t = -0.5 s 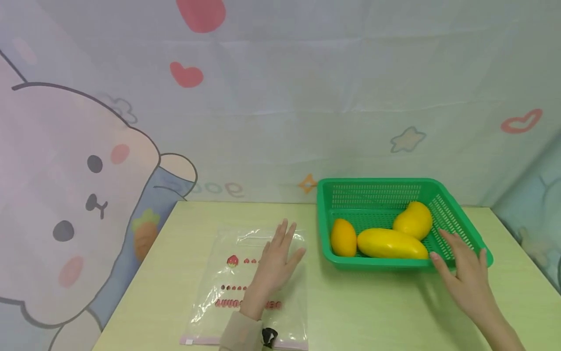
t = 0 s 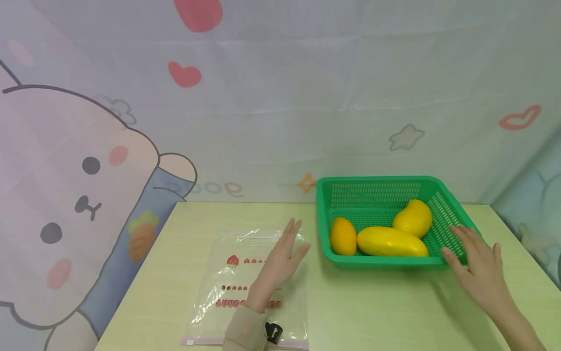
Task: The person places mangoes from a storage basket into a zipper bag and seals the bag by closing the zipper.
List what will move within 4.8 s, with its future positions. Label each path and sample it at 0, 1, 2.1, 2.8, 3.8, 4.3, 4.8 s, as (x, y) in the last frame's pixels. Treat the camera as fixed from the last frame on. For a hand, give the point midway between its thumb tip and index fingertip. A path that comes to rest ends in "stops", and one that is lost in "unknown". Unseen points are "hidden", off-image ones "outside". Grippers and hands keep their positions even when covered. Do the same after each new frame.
left hand: (302, 227) (309, 219) (320, 211) stops
right hand: (437, 232) (451, 217) (449, 208) (452, 212) stops

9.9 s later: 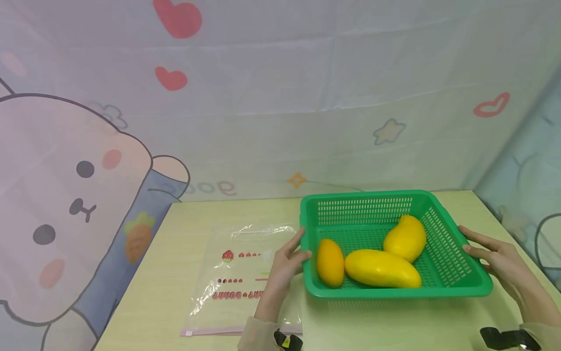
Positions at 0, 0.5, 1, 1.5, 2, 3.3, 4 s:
left hand: (304, 236) (304, 236) (300, 237) (283, 247) (273, 254) (260, 266) (259, 268)

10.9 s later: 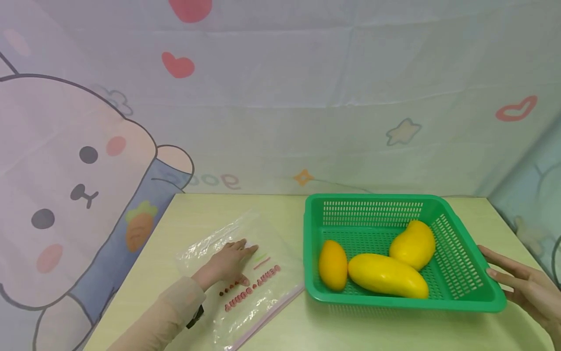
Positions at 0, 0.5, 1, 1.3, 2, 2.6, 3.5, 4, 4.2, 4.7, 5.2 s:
left hand: (253, 259) (253, 258) (252, 257) (251, 256) (250, 253) (249, 252) (247, 250) stops

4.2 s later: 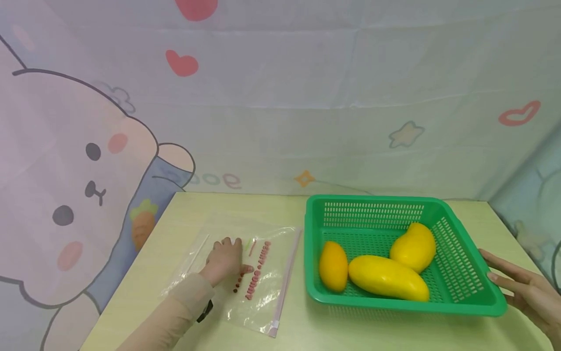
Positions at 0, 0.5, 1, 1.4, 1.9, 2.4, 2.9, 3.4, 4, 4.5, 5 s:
left hand: (246, 251) (244, 251) (244, 252) (244, 252) (243, 255) (247, 254) (255, 245) (265, 245) (276, 244) (286, 247) (293, 251)

